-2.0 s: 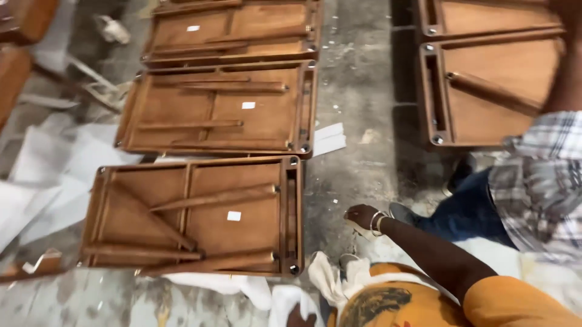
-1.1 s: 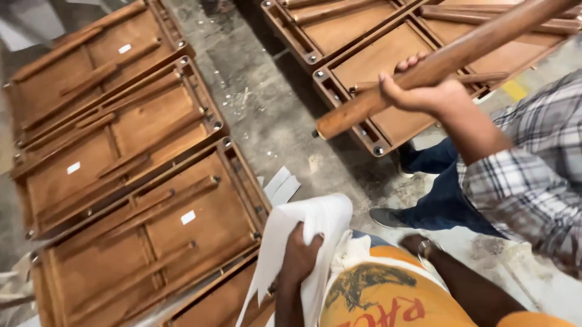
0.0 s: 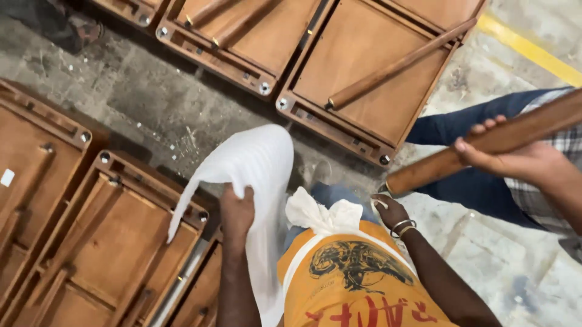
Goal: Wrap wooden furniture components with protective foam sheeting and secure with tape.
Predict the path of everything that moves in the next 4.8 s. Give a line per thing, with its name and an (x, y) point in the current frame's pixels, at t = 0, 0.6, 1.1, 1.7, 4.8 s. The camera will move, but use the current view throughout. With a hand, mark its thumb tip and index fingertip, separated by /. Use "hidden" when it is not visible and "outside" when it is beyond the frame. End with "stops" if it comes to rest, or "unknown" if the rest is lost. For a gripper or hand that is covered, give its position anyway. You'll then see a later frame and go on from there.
white foam sheet: (255, 177) (260, 108) (223, 115) (216, 122) (254, 130)
roll of beige tape: (377, 205) (347, 164) (301, 74) (292, 60) (282, 57)
tapered wooden table leg: (496, 141) (496, 141) (496, 141) (496, 141) (426, 39)
left hand: (251, 185)/(244, 177) (259, 133)/(253, 128) (195, 147)/(194, 143) (200, 156)/(200, 154) (248, 168)/(242, 164)
right hand: (374, 203)/(373, 197) (339, 159)/(336, 153) (287, 79)/(282, 56) (280, 57)/(284, 35) (372, 67)/(390, 52)

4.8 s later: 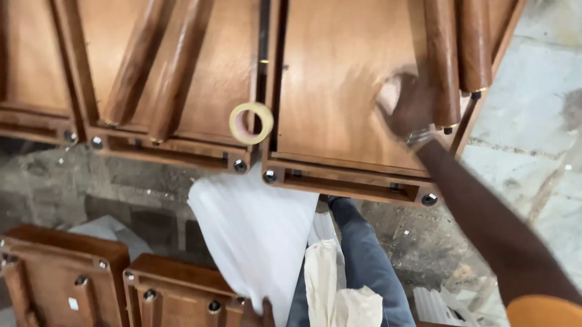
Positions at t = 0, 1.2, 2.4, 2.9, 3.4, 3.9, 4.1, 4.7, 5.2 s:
white foam sheet: (255, 236) (232, 249) (374, 150) (384, 142) (388, 131) (399, 154) (396, 157) (381, 163) (355, 164)
white foam sheet: hidden (213, 219) (84, 3) (138, 45) stops
tapered wooden table leg: (441, 59) (437, 5) stops
tapered wooden table leg: (474, 45) (469, 18) stops
left hand: (264, 308)/(256, 297) (68, 260)/(78, 251) (246, 220)/(213, 188) (311, 192)/(327, 177) (335, 196)/(320, 178) (343, 202)/(326, 185) (343, 201)/(325, 186) (336, 208)/(325, 198) (325, 203)/(321, 200)
right hand: (382, 104)/(406, 72) (412, 262)/(413, 244) (369, 222)/(371, 215) (399, 206)/(400, 204) (415, 198)/(404, 203) (410, 141)/(416, 138) (405, 142)/(412, 138) (398, 147)/(404, 144) (413, 141)/(438, 133)

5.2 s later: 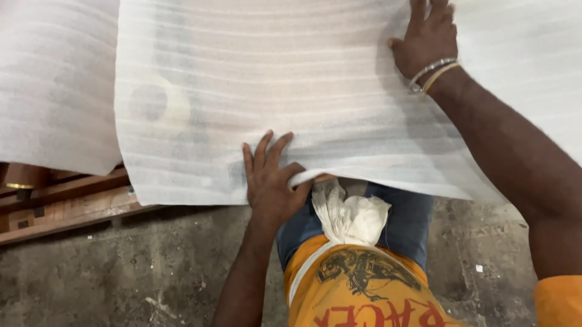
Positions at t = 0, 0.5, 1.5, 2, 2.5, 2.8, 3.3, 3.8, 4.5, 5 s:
white foam sheet: (327, 95) (319, 100) (285, 97) (311, 81) (322, 108) (305, 68) (316, 83) (298, 82) (328, 78) (326, 79)
tapered wooden table leg: outside outside hidden hidden outside (349, 100) (358, 113) (355, 103) (375, 100) (365, 101)
left hand: (310, 178)/(302, 175) (322, 192)/(312, 178) (313, 199)/(314, 176) (322, 181)/(317, 173) (337, 189)/(334, 179) (340, 203)/(340, 188) (340, 213)/(343, 192) (310, 217)/(312, 199) (154, 120)/(128, 143) unknown
right hand: (391, 41)/outside outside outside unknown

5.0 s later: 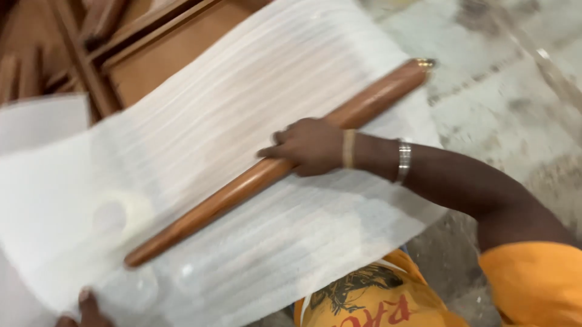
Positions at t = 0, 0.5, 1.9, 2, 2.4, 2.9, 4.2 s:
white foam sheet: (254, 145) (243, 156) (210, 184) (226, 175) (233, 170) (220, 172) (232, 134)
tapered wooden table leg: (282, 165) (271, 169) (268, 187) (263, 190) (265, 185) (281, 169) (273, 170)
right hand: (295, 168)/(263, 149) (285, 178)/(259, 153) (286, 196)/(268, 166) (285, 195)/(267, 165) (288, 194)/(267, 166) (294, 188)/(272, 157) (448, 36)/(463, 25)

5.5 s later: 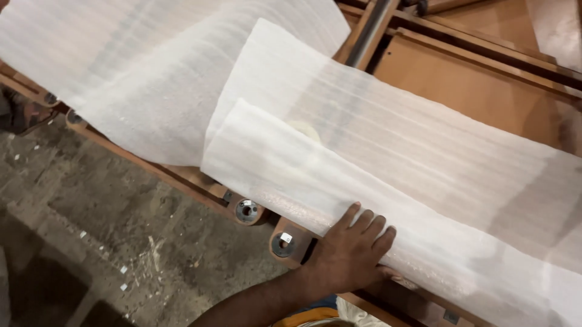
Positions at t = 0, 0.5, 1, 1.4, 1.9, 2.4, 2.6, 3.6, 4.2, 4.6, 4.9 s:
white foam sheet: (382, 173) (396, 191) (388, 188) (402, 188) (434, 217) (426, 202) (420, 202) (382, 205) (386, 214) (390, 220) (386, 217)
tapered wooden table leg: (400, 254) (411, 269) (414, 277) (415, 284) (392, 276) (419, 274) (403, 269) (403, 308) (395, 310) stops
tapered wooden table leg: hidden hidden (578, 263) (503, 280) (480, 297) (463, 260) (455, 253) (428, 264) (413, 279) stops
left hand: (393, 275)/(387, 225) (400, 283)/(388, 233) (367, 268)/(364, 237) (361, 270)/(350, 244) (358, 270)/(349, 251) (356, 263)/(354, 239) (354, 260)/(353, 236) (372, 293)/(383, 274) (373, 288)/(381, 276) (372, 304)/(374, 277) (371, 304)/(372, 275)

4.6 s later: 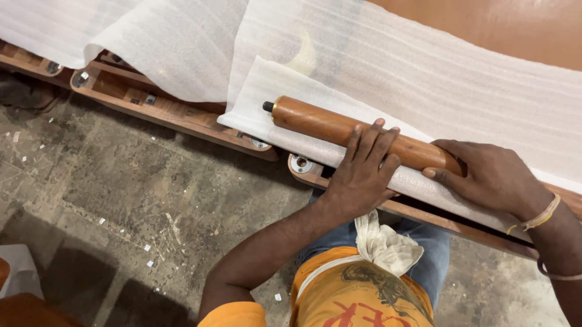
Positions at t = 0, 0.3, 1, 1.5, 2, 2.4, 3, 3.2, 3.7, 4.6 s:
white foam sheet: (400, 104) (395, 104) (433, 112) (465, 115) (465, 102) (443, 98) (439, 107) (446, 104) (454, 108) (418, 202)
tapered wooden table leg: (418, 186) (416, 186) (427, 168) hidden hidden hidden hidden hidden hidden hidden
tapered wooden table leg: (432, 159) (430, 159) (438, 145) (468, 120) (483, 105) (455, 103) hidden hidden hidden hidden
left hand: (394, 193)/(392, 160) (393, 194)/(391, 162) (381, 170)/(399, 128) (411, 123)/(402, 86) (399, 142)/(428, 74) (405, 149)/(430, 72) (363, 114)/(358, 99) (415, 118)/(427, 57) (407, 113)/(455, 72) (394, 253)/(371, 184)
right hand: (425, 174)/(437, 147) (427, 176)/(438, 152) (442, 185)/(461, 128) (468, 136)/(463, 136) (469, 80)/(474, 59) (487, 70)/(487, 63) (457, 152)/(455, 119) (455, 147)/(450, 119) (463, 148)/(465, 115) (440, 222)/(426, 207)

